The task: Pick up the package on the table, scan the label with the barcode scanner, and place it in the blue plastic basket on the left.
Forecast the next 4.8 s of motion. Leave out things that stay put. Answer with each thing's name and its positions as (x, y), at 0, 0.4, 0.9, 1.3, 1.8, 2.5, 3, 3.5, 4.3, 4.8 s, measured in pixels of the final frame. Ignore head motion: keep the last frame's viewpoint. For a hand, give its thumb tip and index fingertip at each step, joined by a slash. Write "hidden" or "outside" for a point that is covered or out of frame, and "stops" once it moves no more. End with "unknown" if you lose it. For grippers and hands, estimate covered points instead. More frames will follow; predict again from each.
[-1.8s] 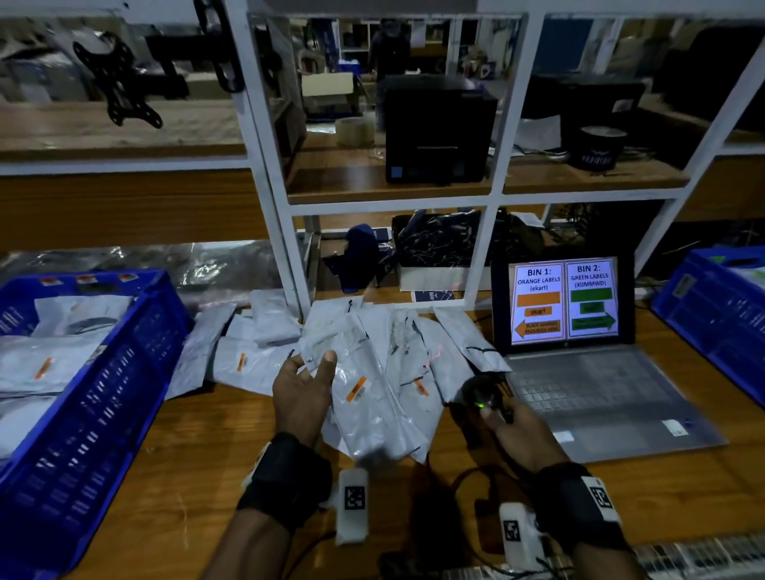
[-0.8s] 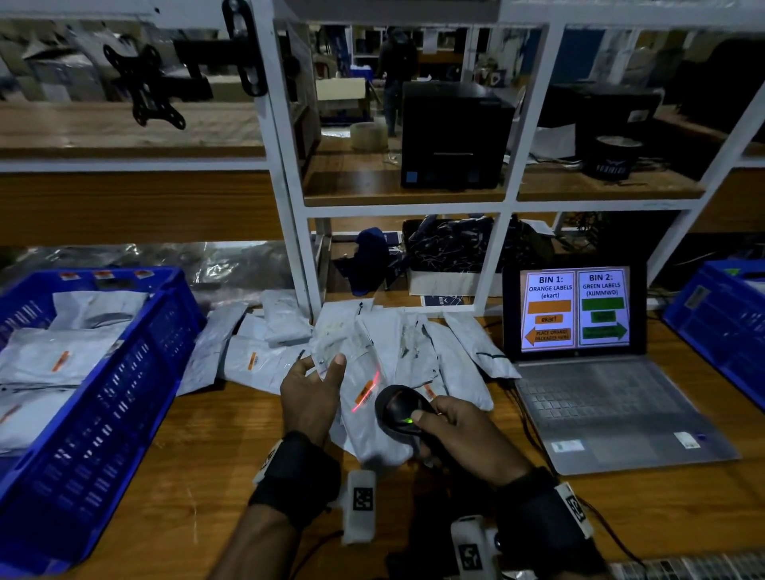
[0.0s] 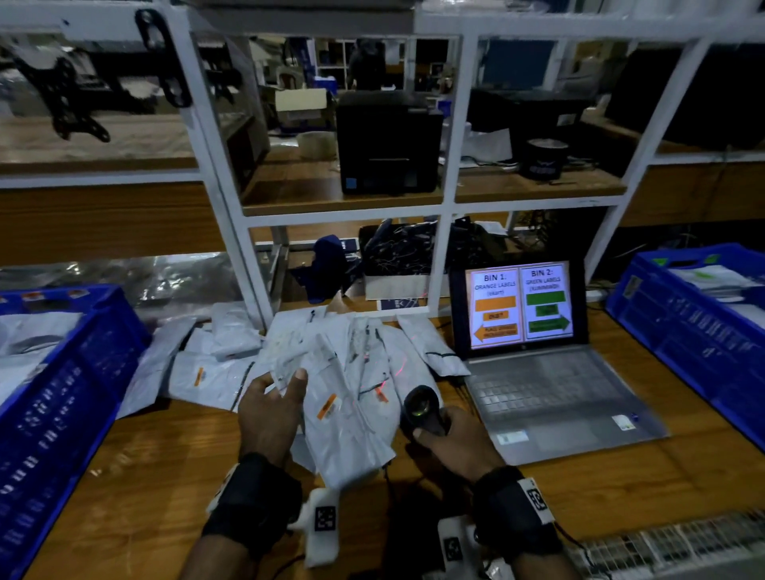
black barcode scanner: (423, 413) (447, 426) (452, 430) stops
white package with orange label: (335, 413) (369, 416) (336, 419) (123, 393) outside outside outside outside stops
left hand: (302, 369)/(295, 370) (336, 386)/(333, 372) (288, 392)/(277, 381) (80, 393)/(63, 383) outside outside outside outside (88, 469)/(22, 440) (84, 454)/(65, 440)
right hand: (417, 431)/(429, 430) (462, 447)/(454, 428) (364, 411)/(375, 375) (118, 444)/(125, 359) outside outside outside outside (251, 404)/(274, 376) (248, 388)/(273, 367)

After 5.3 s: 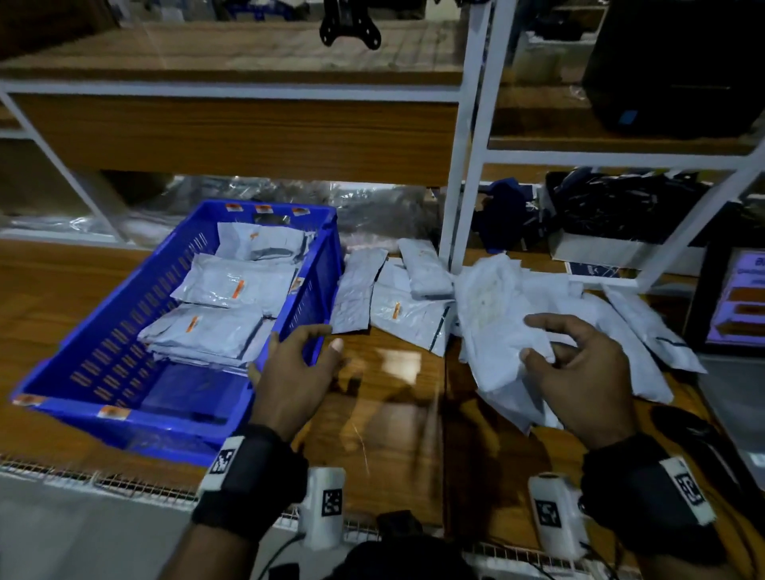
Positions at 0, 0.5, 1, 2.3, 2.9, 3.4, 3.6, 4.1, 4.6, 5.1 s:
black barcode scanner: (693, 440) (693, 440) (693, 440) hidden hidden hidden (690, 426) (684, 430) (736, 391) (668, 406)
white package with orange label: (500, 329) (456, 355) (530, 342) (561, 397) (564, 387) (564, 382) (575, 377) (590, 364) (573, 355) (559, 347)
left hand: (344, 337)/(340, 329) (431, 370)/(424, 353) (541, 379)/(531, 351) (568, 372)/(560, 338) (572, 374)/(530, 330) (592, 354)/(571, 334) (603, 340)/(589, 323) (613, 330)/(602, 317) (600, 316)/(579, 321) (582, 314)/(567, 313)
right hand: (520, 350)/(523, 323) (502, 412)/(502, 387) (609, 400)/(628, 356) (653, 407)/(649, 362) (653, 409)/(655, 404) (712, 420)/(710, 417) (730, 437)/(733, 430) (707, 448)/(715, 444) (742, 406)/(741, 420) (690, 412)/(689, 440)

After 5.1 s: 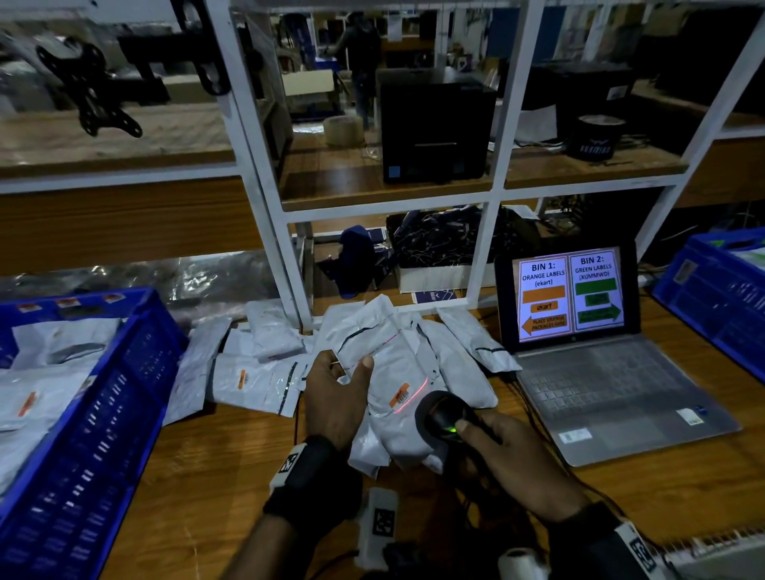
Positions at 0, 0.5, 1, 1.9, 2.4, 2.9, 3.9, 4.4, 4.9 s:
black barcode scanner: (448, 421) (441, 420) (451, 416) (524, 425) (514, 434) stops
white package with orange label: (390, 380) (389, 380) (392, 381) (424, 392) (301, 399) outside outside outside outside
left hand: (368, 352)/(357, 353) (367, 353)/(356, 349) (369, 355)/(359, 360) (396, 369)/(383, 397) (254, 384)/(244, 380) outside outside outside outside
right hand: (458, 423)/(464, 449) (451, 421)/(455, 441) (461, 418)/(465, 443) (532, 445)/(526, 427) (343, 429)/(347, 355) outside outside outside outside

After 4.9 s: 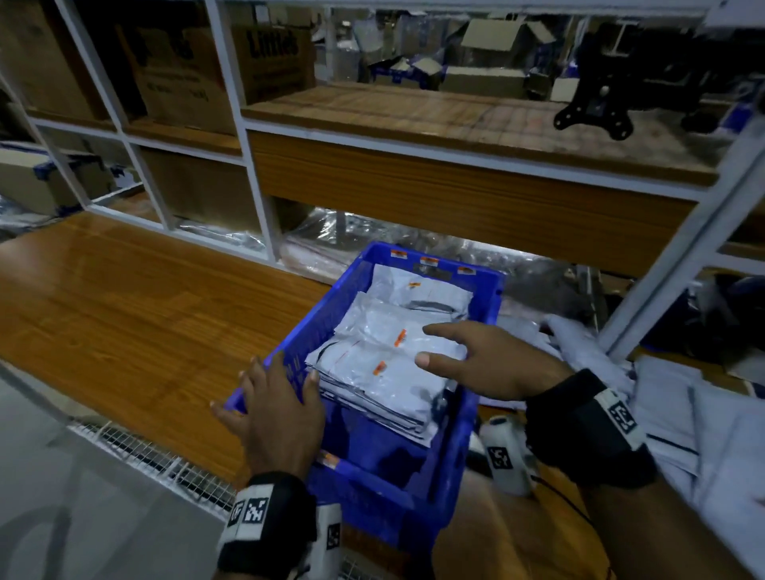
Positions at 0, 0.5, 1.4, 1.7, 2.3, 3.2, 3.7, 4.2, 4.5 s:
white package with orange label: (735, 466) (735, 466) (729, 506) (725, 508) outside outside outside outside outside
left hand: (318, 374)/(293, 357) (528, 435)/(480, 383) (512, 453)/(483, 392) (516, 459)/(482, 402) (560, 458)/(519, 411) outside outside outside outside
right hand: (425, 355)/(429, 323) (626, 434)/(630, 419) outside outside outside outside outside outside outside

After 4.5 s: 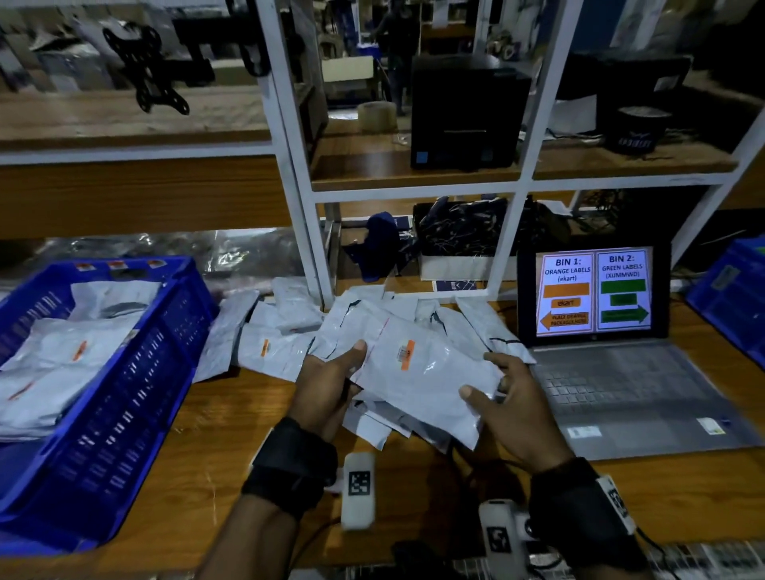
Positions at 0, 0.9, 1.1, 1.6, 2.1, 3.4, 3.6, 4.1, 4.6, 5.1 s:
black barcode scanner: hidden (524, 414) (524, 414) (491, 354) (437, 366) (521, 409) (516, 406) hidden hidden hidden
white package with orange label: (421, 368) (414, 365) (418, 360) (402, 339) (393, 337) (446, 341) (452, 352) (376, 351) (113, 346) (21, 317)
left hand: (364, 344)/(365, 329) (391, 384)/(403, 363) (394, 380)/(401, 355) (396, 364)/(390, 344) (391, 366)/(385, 346) (448, 365)/(434, 348) (450, 377)/(439, 359) (375, 380)/(364, 357) (116, 379)/(83, 351) outside
right hand: (462, 387)/(480, 354) (532, 423)/(549, 433) (531, 426)/(542, 434) (499, 355)/(497, 379) (447, 363)/(446, 386) (528, 432)/(528, 419) (529, 433)/(524, 411) (451, 382)/(462, 359) (178, 370)/(175, 323) (81, 304)/(61, 297)

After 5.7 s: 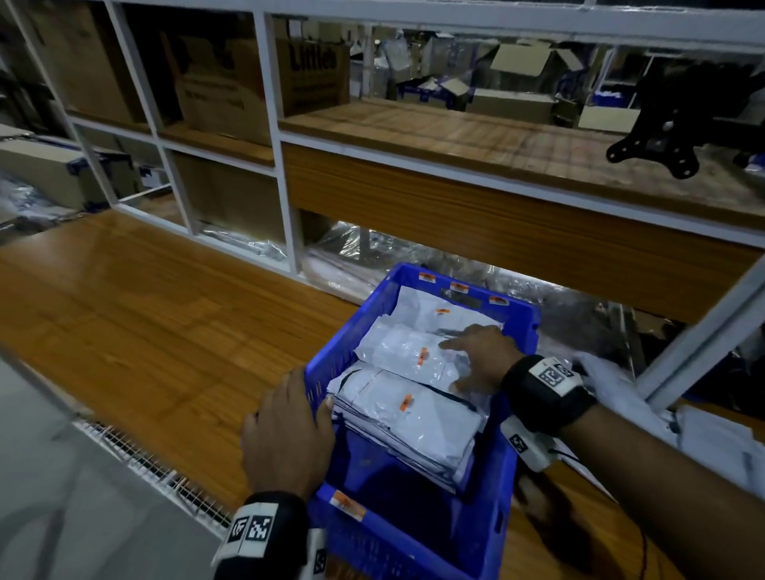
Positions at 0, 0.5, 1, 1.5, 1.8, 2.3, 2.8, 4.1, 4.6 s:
white package with orange label: (412, 354) (416, 356) (432, 362) stops
left hand: (328, 397)/(302, 369) (329, 398)/(302, 371) (448, 423)/(432, 380) (676, 546)/(637, 483) outside/(617, 532) outside/(612, 525) outside/(613, 524) outside/(725, 565) outside
right hand: (453, 388)/(442, 354) (449, 392)/(443, 367) (544, 408)/(533, 382) outside outside outside outside outside outside

